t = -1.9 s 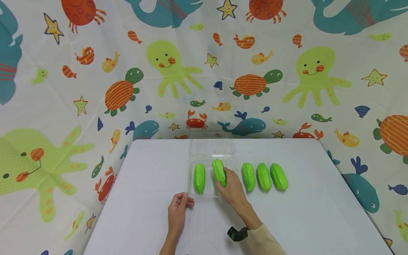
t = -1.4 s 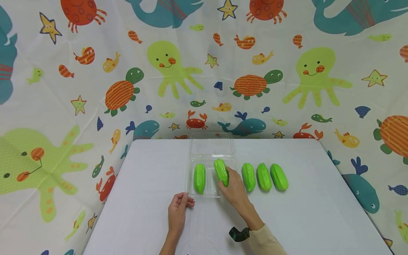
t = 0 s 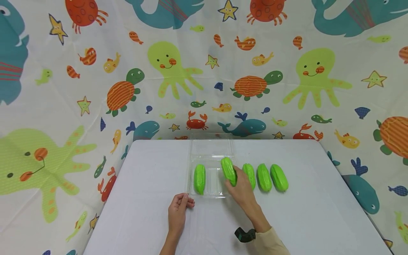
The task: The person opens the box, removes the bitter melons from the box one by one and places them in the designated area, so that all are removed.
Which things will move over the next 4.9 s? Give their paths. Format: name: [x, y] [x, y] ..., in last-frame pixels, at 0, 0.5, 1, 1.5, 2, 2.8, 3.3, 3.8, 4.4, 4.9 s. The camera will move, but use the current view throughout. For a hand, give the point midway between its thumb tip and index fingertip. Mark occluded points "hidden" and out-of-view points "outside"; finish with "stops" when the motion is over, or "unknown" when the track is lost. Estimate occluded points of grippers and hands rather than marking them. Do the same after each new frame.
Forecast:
green bitter melon: [229, 171] [235, 170] [245, 168] [258, 167] [270, 167] [284, 169] [289, 170] [292, 171] [293, 175] [293, 177]
right hand: [228, 174] [235, 174] [243, 172] [257, 171] [270, 172] [285, 173] [290, 174] [292, 175] [294, 179] [295, 180]

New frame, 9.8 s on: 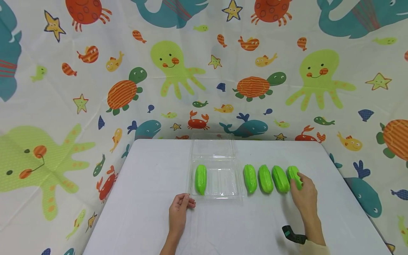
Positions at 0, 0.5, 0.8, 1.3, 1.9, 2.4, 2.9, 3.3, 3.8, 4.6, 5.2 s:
right hand: [294, 178] [291, 176] [288, 176] [286, 176] [282, 176] [273, 174] [265, 171] [257, 171] [250, 172] [241, 175] [233, 175]

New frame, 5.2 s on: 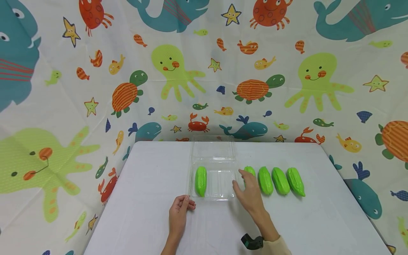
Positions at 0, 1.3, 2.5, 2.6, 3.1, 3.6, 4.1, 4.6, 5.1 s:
right hand: [233, 177] [226, 181] [218, 180] [216, 179] [210, 179] [205, 180] [204, 180] stops

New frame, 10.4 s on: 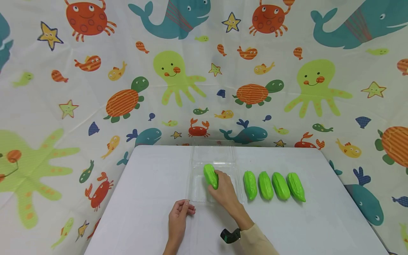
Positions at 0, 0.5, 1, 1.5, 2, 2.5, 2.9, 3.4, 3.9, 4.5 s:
green bitter melon: [211, 177] [216, 175] [221, 175] [225, 173] [228, 173] [229, 174] [229, 175] [231, 173] [235, 172] [242, 171]
right hand: [209, 179] [214, 177] [218, 176] [222, 175] [225, 175] [227, 175] [226, 176] [229, 175] [233, 174] [240, 173]

